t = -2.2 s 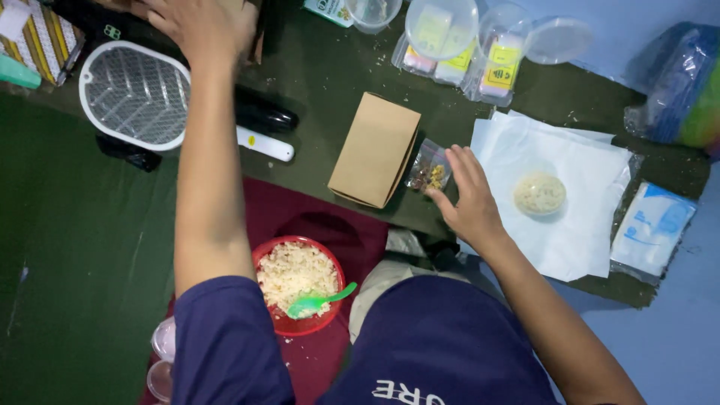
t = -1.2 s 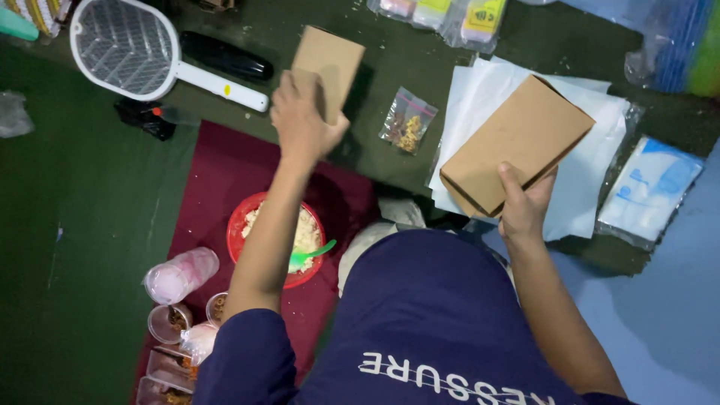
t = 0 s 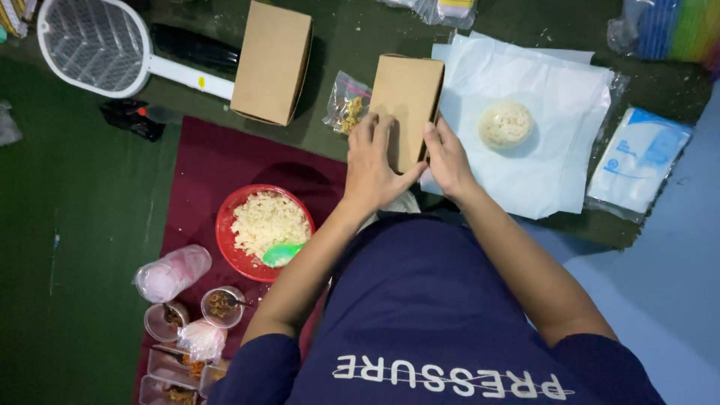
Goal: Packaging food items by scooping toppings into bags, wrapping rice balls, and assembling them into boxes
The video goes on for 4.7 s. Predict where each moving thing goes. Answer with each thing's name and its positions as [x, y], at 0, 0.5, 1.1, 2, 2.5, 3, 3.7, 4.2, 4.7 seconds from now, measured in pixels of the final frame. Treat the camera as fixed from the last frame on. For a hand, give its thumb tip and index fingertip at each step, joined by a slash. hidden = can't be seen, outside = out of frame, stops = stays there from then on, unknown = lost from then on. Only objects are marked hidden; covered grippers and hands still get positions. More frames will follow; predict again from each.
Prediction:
brown cardboard food box: [405, 110] [398, 111] [366, 108] [366, 103] [372, 102] [374, 101] [400, 110] [401, 101] [370, 97]
small zip bag of toppings: [349, 105] [349, 105] hidden hidden hidden hidden [351, 99] [332, 147] [346, 123]
left hand: [424, 173]/[393, 121] [413, 170]/[390, 124] [309, 134]/[317, 128] [380, 155]/[378, 158] [387, 165]/[385, 166] [343, 138]/[309, 119] [355, 119]/[326, 89] [348, 159]/[338, 138] [356, 136]/[344, 129]
right hand: [425, 120]/[425, 109] [417, 136]/[428, 119] [411, 179]/[401, 170] [396, 163]/[405, 165] [396, 161]/[404, 164] [396, 167]/[403, 163] [392, 173]/[416, 169] [370, 190]/[394, 161] [385, 180]/[392, 143]

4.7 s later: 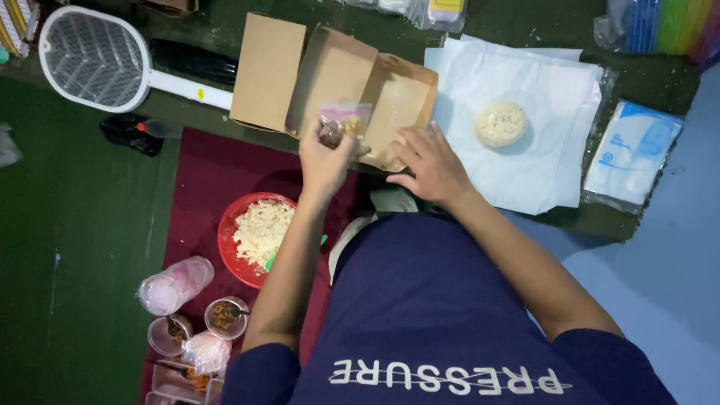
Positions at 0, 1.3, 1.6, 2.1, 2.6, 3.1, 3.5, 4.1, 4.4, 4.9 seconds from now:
small zip bag of toppings: [343, 124] [407, 92] [395, 94] stops
rice ball: [501, 124] [501, 124] [501, 124] [500, 124] [506, 126] [505, 126] [511, 128] [513, 126] stops
clear plastic cup mold: [501, 124] [501, 124] [501, 124] [500, 124] [502, 126] [500, 126] [503, 128] [502, 126] [508, 122] [633, 134]
left hand: [353, 137]/[342, 131] [407, 121]/[397, 101] [387, 184]/[383, 157] [380, 163]/[380, 155] [379, 167]/[385, 147] [488, 161]/[489, 102] [489, 160]/[499, 107] [494, 156]/[498, 106] [499, 153]/[505, 101] [468, 200]/[482, 166]
right hand: [384, 179]/[389, 143] [411, 168]/[411, 149] [462, 151]/[492, 122] [476, 144]/[521, 104] [474, 146]/[527, 105] [497, 132]/[519, 114] [501, 134]/[518, 112] [497, 128]/[513, 111] [514, 117]/[524, 106] [629, 149]/[636, 149]

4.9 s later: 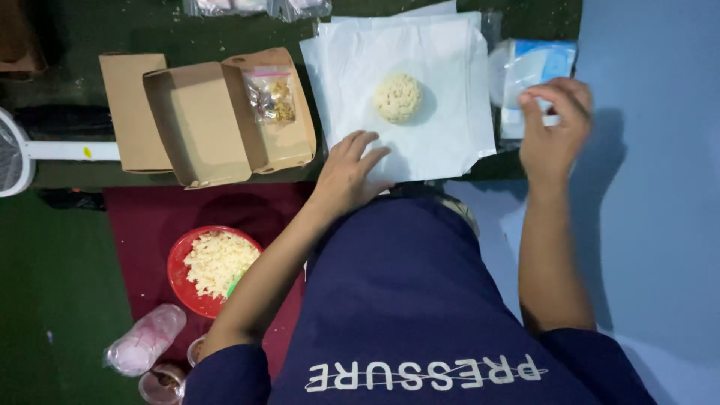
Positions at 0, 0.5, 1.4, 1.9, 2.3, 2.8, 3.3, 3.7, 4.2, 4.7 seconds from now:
clear plastic cup mold: [520, 74] [559, 85] stops
white wrapping paper sheet: [405, 99] [401, 100] [401, 108] [397, 85] [401, 86] [404, 85] [402, 86] [401, 89] [401, 84] [416, 86]
left hand: [388, 182]/[387, 145] [376, 180]/[377, 173] [376, 127]/[376, 126] [361, 83]/[355, 89] [361, 48]/[372, 27] [367, 42]/[364, 47] [374, 98]/[371, 100] [370, 104]/[371, 102] [382, 100]/[376, 90] [403, 100]/[393, 84]
right hand: [517, 92]/[525, 90] [472, 145]/[489, 125] [434, 122]/[431, 112] [433, 96]/[430, 94] [410, 125]/[406, 100] [409, 123]/[407, 97] [429, 67]/[431, 78] [423, 94]/[423, 81] [420, 115]/[408, 97] [415, 124]/[436, 120]

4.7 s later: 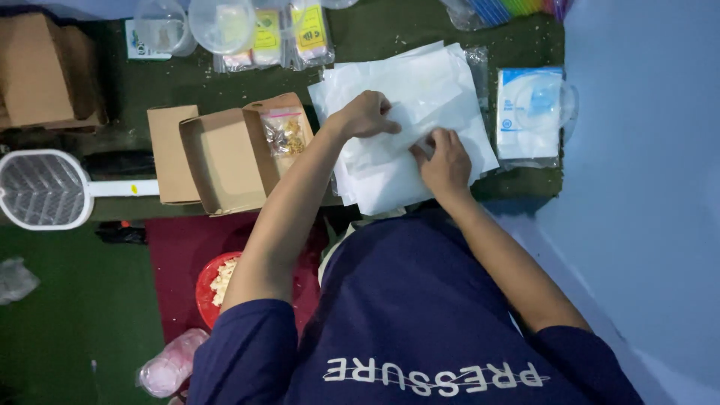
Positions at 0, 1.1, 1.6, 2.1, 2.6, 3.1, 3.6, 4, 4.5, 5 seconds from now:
white wrapping paper sheet: [409, 116] [379, 134] [374, 152] [395, 101] [404, 107] [363, 122] [364, 150] stops
left hand: [398, 128]/[389, 115] [388, 145]/[374, 110] [371, 97]/[344, 69] [405, 148]/[384, 128] [388, 196]/[375, 176] [382, 123]/[362, 115] [319, 63]/[318, 60] [307, 72]/[306, 72] [324, 146]/[319, 118] [326, 154]/[321, 138]
right hand: [411, 149]/[430, 145] [373, 148]/[378, 129] [370, 169]/[376, 150] [389, 117]/[397, 93] [402, 115]/[410, 89] [360, 169]/[379, 140] [370, 181]/[371, 152] [375, 181]/[377, 148] [380, 183]/[382, 145] [382, 184]/[381, 148]

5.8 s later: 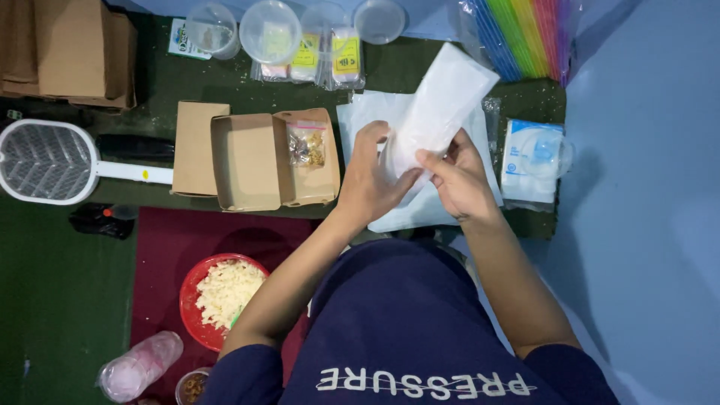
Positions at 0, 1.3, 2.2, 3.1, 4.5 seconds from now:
white wrapping paper sheet: [433, 118] [451, 124] [433, 128] [394, 163] [435, 122]
left hand: [417, 171]/[388, 129] [392, 196]/[380, 193] [408, 180]/[401, 172] [368, 95]/[368, 98] [398, 200]/[391, 171]
right hand: [419, 153]/[433, 131] [448, 131]/[458, 121] [426, 151]/[437, 133] [405, 199]/[422, 151] [428, 148]/[438, 131]

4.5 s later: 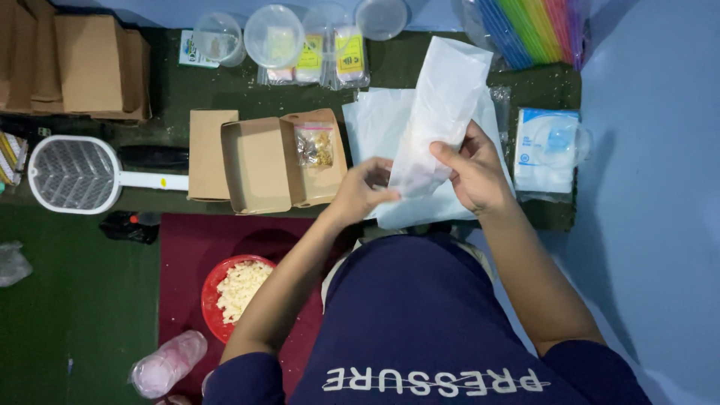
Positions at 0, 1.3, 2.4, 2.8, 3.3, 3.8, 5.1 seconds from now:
brown cardboard food box: [285, 161] [285, 161] [285, 161] [285, 161] [285, 161] [285, 161] [301, 142]
white wrapping paper sheet: [439, 118] [400, 175] [414, 154] [418, 155] [422, 157] [406, 167] [290, 199]
left hand: [404, 198]/[396, 169] [381, 162]/[390, 164] [406, 199]/[393, 170] [404, 193]/[394, 185] [408, 197]/[397, 171] [398, 191]/[397, 158] [295, 203]/[271, 183]
right hand: [432, 145]/[442, 126] [409, 179]/[425, 133] [432, 138]/[436, 132] [430, 146]/[435, 137] [436, 145]/[441, 135] [417, 163]/[418, 157] [366, 163]/[362, 152]

